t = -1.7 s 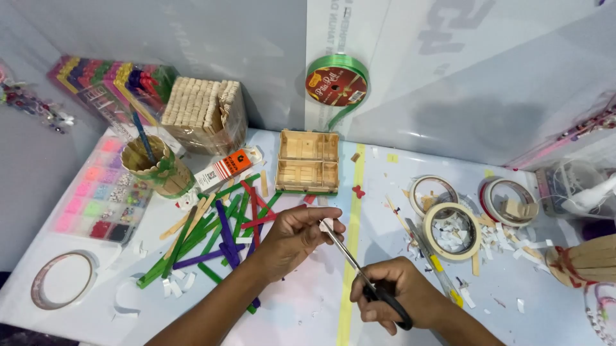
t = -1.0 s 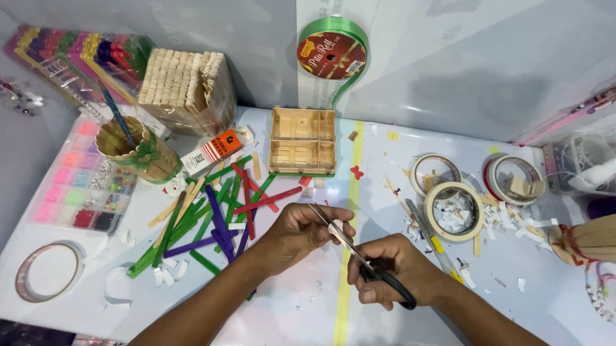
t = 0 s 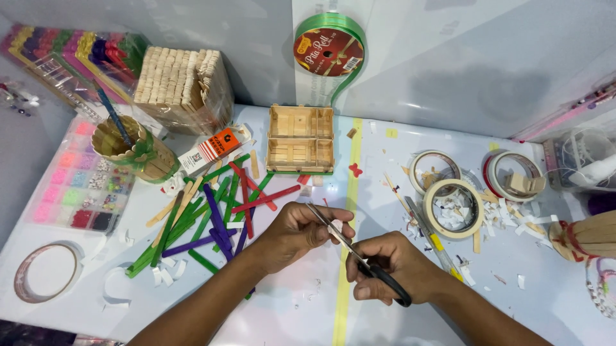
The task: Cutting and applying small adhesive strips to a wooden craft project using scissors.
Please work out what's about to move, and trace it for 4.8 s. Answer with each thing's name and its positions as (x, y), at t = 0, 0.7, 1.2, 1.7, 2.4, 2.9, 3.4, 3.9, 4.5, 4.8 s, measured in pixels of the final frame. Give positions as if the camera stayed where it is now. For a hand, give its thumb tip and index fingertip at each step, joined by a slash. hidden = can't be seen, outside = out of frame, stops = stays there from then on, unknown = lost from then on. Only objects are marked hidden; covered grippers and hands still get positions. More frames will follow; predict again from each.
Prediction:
black-handled scissors: (363, 261) (363, 259) (363, 258) (364, 258) (364, 257) (363, 258) (365, 258) (382, 255) (356, 246) (353, 245)
yellow utility knife: (435, 242) (435, 242) (435, 242) (435, 242) (435, 242) (435, 242) (435, 242) (435, 242) (435, 242) (444, 252)
small red cutout with white adhesive backing: (335, 227) (336, 226) (336, 225) (335, 226) (337, 228) (337, 227) (337, 227) (304, 187) (307, 188) (305, 183)
left hand: (329, 233)/(349, 218) (330, 233)/(349, 217) (330, 231)/(348, 216) (330, 234)/(347, 217) (332, 235)/(349, 219) (332, 236)/(349, 219) (333, 237)/(348, 220) (307, 195)/(310, 172) (311, 194)/(311, 179) (306, 191)/(304, 172)
right hand: (354, 294)/(353, 281) (351, 292)/(355, 282) (352, 290)/(354, 280) (354, 292)/(352, 279) (354, 294)/(354, 278) (352, 292)/(355, 279) (354, 296)/(355, 277) (378, 297)/(368, 269) (376, 288)/(362, 240) (432, 234)/(441, 236)

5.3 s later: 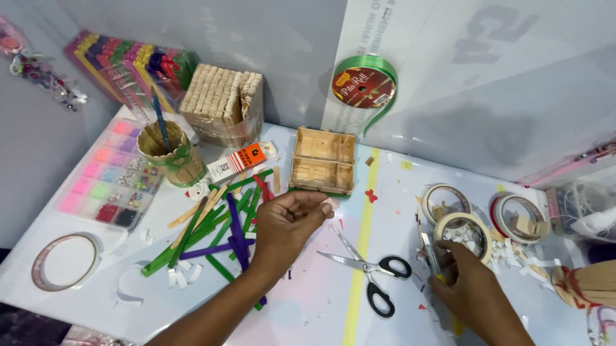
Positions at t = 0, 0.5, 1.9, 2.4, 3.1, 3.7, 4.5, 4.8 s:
yellow utility knife: (440, 278) (448, 281) (359, 273) (360, 274) (361, 273) (364, 273) stops
left hand: (329, 206)/(327, 200) (328, 209)/(323, 193) (330, 215)/(319, 190) (330, 215)/(318, 188) (329, 214)/(319, 189) (331, 215)/(321, 190) stops
right hand: (431, 281)/(439, 245) (438, 283)/(441, 265) (349, 224)/(330, 228) (345, 223)/(333, 231) stops

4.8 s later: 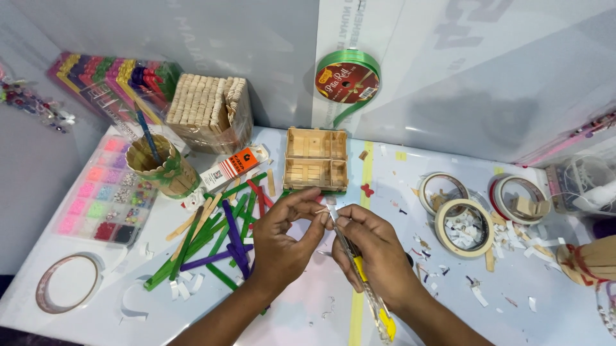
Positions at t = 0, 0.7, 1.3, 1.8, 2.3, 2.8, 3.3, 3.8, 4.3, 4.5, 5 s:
yellow utility knife: (359, 268) (361, 264) (365, 261) (371, 220) stops
left hand: (326, 217)/(316, 191) (327, 214)/(325, 206) (317, 207)/(315, 215) (327, 217)/(326, 223) (327, 220)/(328, 224) (327, 220)/(329, 222) (326, 220)/(330, 222) (326, 219)/(327, 225) (329, 224)/(330, 225) stops
right hand: (339, 219)/(329, 233) (344, 217)/(332, 227) (346, 215)/(334, 227) (346, 213)/(334, 207) (342, 216)/(329, 209) (343, 216)/(330, 205) (344, 217)/(331, 208) (342, 217)/(331, 209) (344, 215)/(327, 212) stops

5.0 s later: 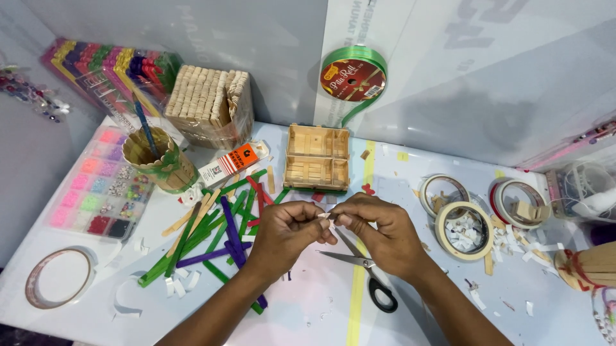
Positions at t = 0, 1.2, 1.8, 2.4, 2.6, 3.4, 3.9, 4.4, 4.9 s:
yellow utility knife: (373, 226) (364, 234) hidden hidden hidden hidden hidden (368, 222) (363, 225)
right hand: (342, 217)/(327, 213) (339, 216)/(336, 207) (340, 216)/(335, 209) (343, 221)/(335, 213) (341, 221)/(335, 211) (338, 219)/(333, 209) (351, 208)/(344, 202) (337, 216)/(335, 218) (336, 219)/(338, 223)

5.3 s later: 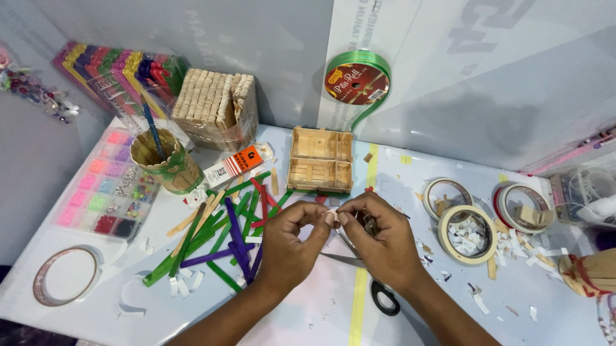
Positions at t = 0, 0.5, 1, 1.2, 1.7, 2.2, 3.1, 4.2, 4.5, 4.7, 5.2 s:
yellow utility knife: (368, 224) (373, 222) (378, 219) (378, 219) (380, 221) (381, 225) (384, 228) hidden hidden hidden hidden
small red cutout with white adhesive backing: (334, 216) (337, 221) (339, 224) (338, 224) (340, 226) (340, 228) (342, 233) (333, 216) stops
left hand: (330, 215)/(332, 218) (333, 220)/(338, 219) (337, 224)/(342, 226) (337, 225)/(341, 224) (336, 224)/(342, 227) (340, 227)/(344, 231) (342, 231)/(345, 235) (332, 218)/(338, 217) stops
right hand: (342, 216)/(338, 218) (361, 213)/(355, 212) (354, 219)/(347, 214) (354, 218)/(347, 215) (355, 221)/(347, 218) (353, 226)/(346, 221) (355, 230)/(345, 226) (346, 226)/(347, 221) (346, 226)/(346, 220) (343, 219)/(341, 221) (343, 217)/(340, 216)

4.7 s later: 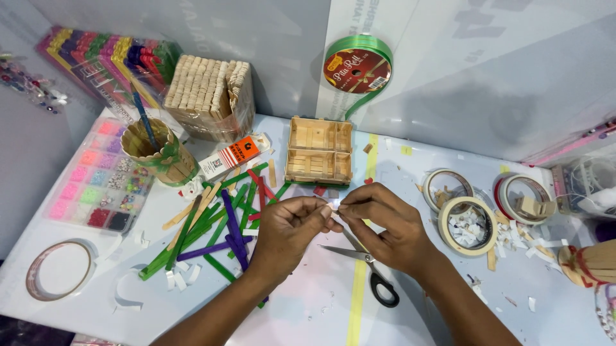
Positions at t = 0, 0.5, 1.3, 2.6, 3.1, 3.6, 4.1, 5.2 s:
yellow utility knife: hidden hidden (366, 201) (387, 228) (430, 255) (426, 278) (423, 278) (436, 262)
small red cutout with white adhesive backing: (332, 208) (330, 208) (341, 207) (346, 215) (391, 230) (391, 237) (391, 247) (392, 247)
left hand: (332, 211)/(336, 209) (329, 209)/(336, 209) (338, 215)/(338, 203) (346, 222)/(344, 217) (394, 236)/(388, 234) (393, 242)/(390, 242) (393, 248)/(392, 250) (389, 247)/(392, 247)
right hand: (342, 213)/(340, 215) (343, 210)/(339, 210) (350, 210)/(344, 204) (382, 232)/(365, 207) (403, 238)/(390, 231) (400, 242)/(392, 243) (398, 246)/(394, 254) (418, 261)/(406, 252)

